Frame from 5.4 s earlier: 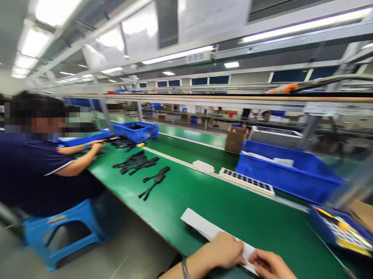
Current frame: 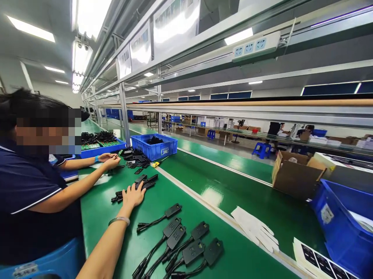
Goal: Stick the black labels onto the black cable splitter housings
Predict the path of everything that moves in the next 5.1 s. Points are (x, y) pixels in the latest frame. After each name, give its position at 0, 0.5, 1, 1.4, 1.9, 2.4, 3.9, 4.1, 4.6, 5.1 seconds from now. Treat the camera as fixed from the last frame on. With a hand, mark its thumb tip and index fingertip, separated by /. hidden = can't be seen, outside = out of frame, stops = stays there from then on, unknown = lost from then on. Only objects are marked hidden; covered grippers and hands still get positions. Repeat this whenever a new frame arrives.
black cable splitter: (139, 191) (154, 219) outside hidden hidden hidden hidden hidden hidden hidden
black cable splitter: (143, 183) (160, 204) (211, 264) (215, 259) stops
left hand: (144, 189)/(141, 183) (158, 212)/(157, 201) outside unknown

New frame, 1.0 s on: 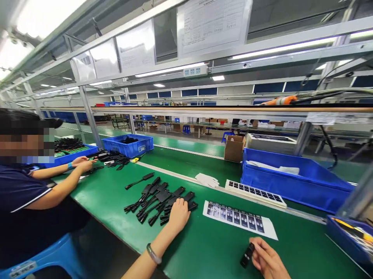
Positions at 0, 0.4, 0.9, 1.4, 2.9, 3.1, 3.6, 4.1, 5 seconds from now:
black cable splitter: (180, 211) (245, 229) (258, 246) (261, 247) (261, 250) (261, 250) (258, 243) (274, 242) (312, 242)
black label sticker: hidden (279, 227) (264, 235) (261, 237) (262, 240) (260, 239) (256, 233) (267, 227) (300, 232)
left hand: (188, 213)/(190, 208) (249, 223)/(245, 222) (264, 255)/(259, 237) (267, 258)/(262, 238) (266, 257)/(262, 240) (262, 246)/(260, 238) (256, 230)/(257, 230) (251, 228)/(252, 221) (211, 202)/(212, 191)

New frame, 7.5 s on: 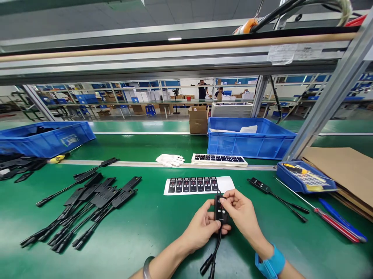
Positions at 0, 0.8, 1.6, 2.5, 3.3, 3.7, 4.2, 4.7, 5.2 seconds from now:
black cable splitter: (220, 222) (214, 216) (264, 199) (269, 197) stops
black cable splitter: (114, 205) (114, 205) (114, 205) (114, 205) (194, 213) (209, 224) (216, 221) (219, 223) (220, 225)
black label sticker: (221, 208) (212, 203) (253, 187) (260, 192) stops
black label sticker: (214, 184) (214, 184) (214, 184) (224, 189) (221, 194) (224, 195) (219, 206) (220, 208) (220, 209)
left hand: (228, 222)/(221, 207) (211, 199)/(214, 198) (210, 208)/(207, 192) (151, 187)/(148, 174) (200, 188)/(198, 190) (215, 205)/(212, 199) (222, 228)/(218, 200) (225, 227)/(222, 199) (226, 223)/(222, 200)
right hand: (220, 198)/(224, 199) (212, 211)/(211, 189) (247, 188)/(242, 179) (233, 188)/(233, 188) (230, 189)/(230, 191) (236, 188)/(233, 189) (222, 196)/(225, 197) stops

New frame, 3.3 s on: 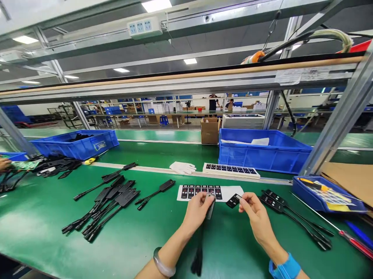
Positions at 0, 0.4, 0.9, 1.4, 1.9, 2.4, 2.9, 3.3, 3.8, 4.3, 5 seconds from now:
white label backing sheet: (210, 193) (210, 193) (210, 193) (210, 193) (210, 193) (210, 193) (210, 193) (210, 193) (210, 193) (220, 205) (216, 199)
black cable splitter: (206, 219) (221, 231) (228, 228) (231, 230) (232, 231) (232, 232) (227, 226) (228, 227) (268, 215) (277, 213) (277, 213)
black label sticker: (233, 201) (236, 202) (231, 213) (232, 214) (232, 215) (233, 216) (226, 210) (226, 212) (256, 204) (268, 204) (268, 204)
black label sticker: (219, 192) (219, 192) (219, 192) (219, 192) (219, 192) (219, 192) (219, 192) (219, 192) (219, 192) (219, 192) (233, 201)
left hand: (213, 195)/(210, 198) (227, 213)/(224, 207) (234, 235)/(230, 209) (237, 235)/(233, 208) (238, 231)/(234, 210) (238, 232)/(235, 211) (223, 207)/(228, 206) (230, 210)/(228, 208) (218, 212)/(215, 197) (220, 222)/(219, 213) (169, 188)/(168, 179)
right hand: (242, 198)/(242, 200) (248, 197)/(245, 199) (234, 204)/(237, 206) (232, 206)/(236, 208) (232, 206)/(236, 208) (232, 205)/(237, 203) (221, 227)/(222, 198) (226, 212)/(220, 203) (263, 210)/(256, 200) (235, 202)/(231, 197) (242, 197)/(241, 199)

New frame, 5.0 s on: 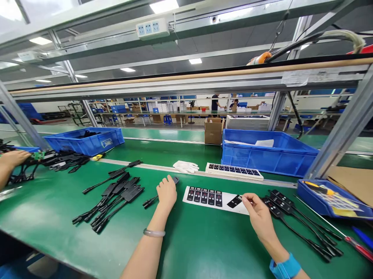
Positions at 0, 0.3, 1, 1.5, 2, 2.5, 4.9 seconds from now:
black cable splitter: (164, 191) (210, 210) (232, 227) (233, 228) (234, 229) (228, 222) hidden
black label sticker: (235, 201) (238, 203) (233, 213) (234, 214) (234, 215) (227, 208) hidden
left hand: (173, 186)/(171, 177) (218, 200)/(214, 196) (236, 233)/(234, 210) (240, 228)/(235, 210) (240, 229)/(235, 213) (226, 205)/(228, 205) (157, 190)/(143, 188)
right hand: (245, 198)/(243, 200) (247, 198)/(245, 199) (235, 205)/(235, 206) (235, 205)/(236, 207) (235, 205)/(237, 200) (225, 217)/(223, 198) unknown

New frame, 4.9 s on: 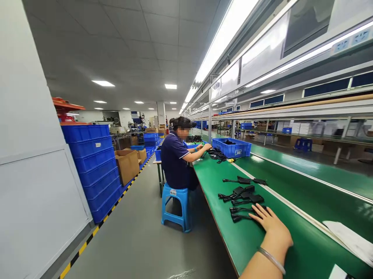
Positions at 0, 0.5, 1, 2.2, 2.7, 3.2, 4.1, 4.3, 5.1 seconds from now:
black cable splitter: (256, 215) (274, 238) outside hidden hidden hidden hidden hidden hidden
left hand: (284, 224)/(266, 208) (302, 251)/(290, 226) outside unknown

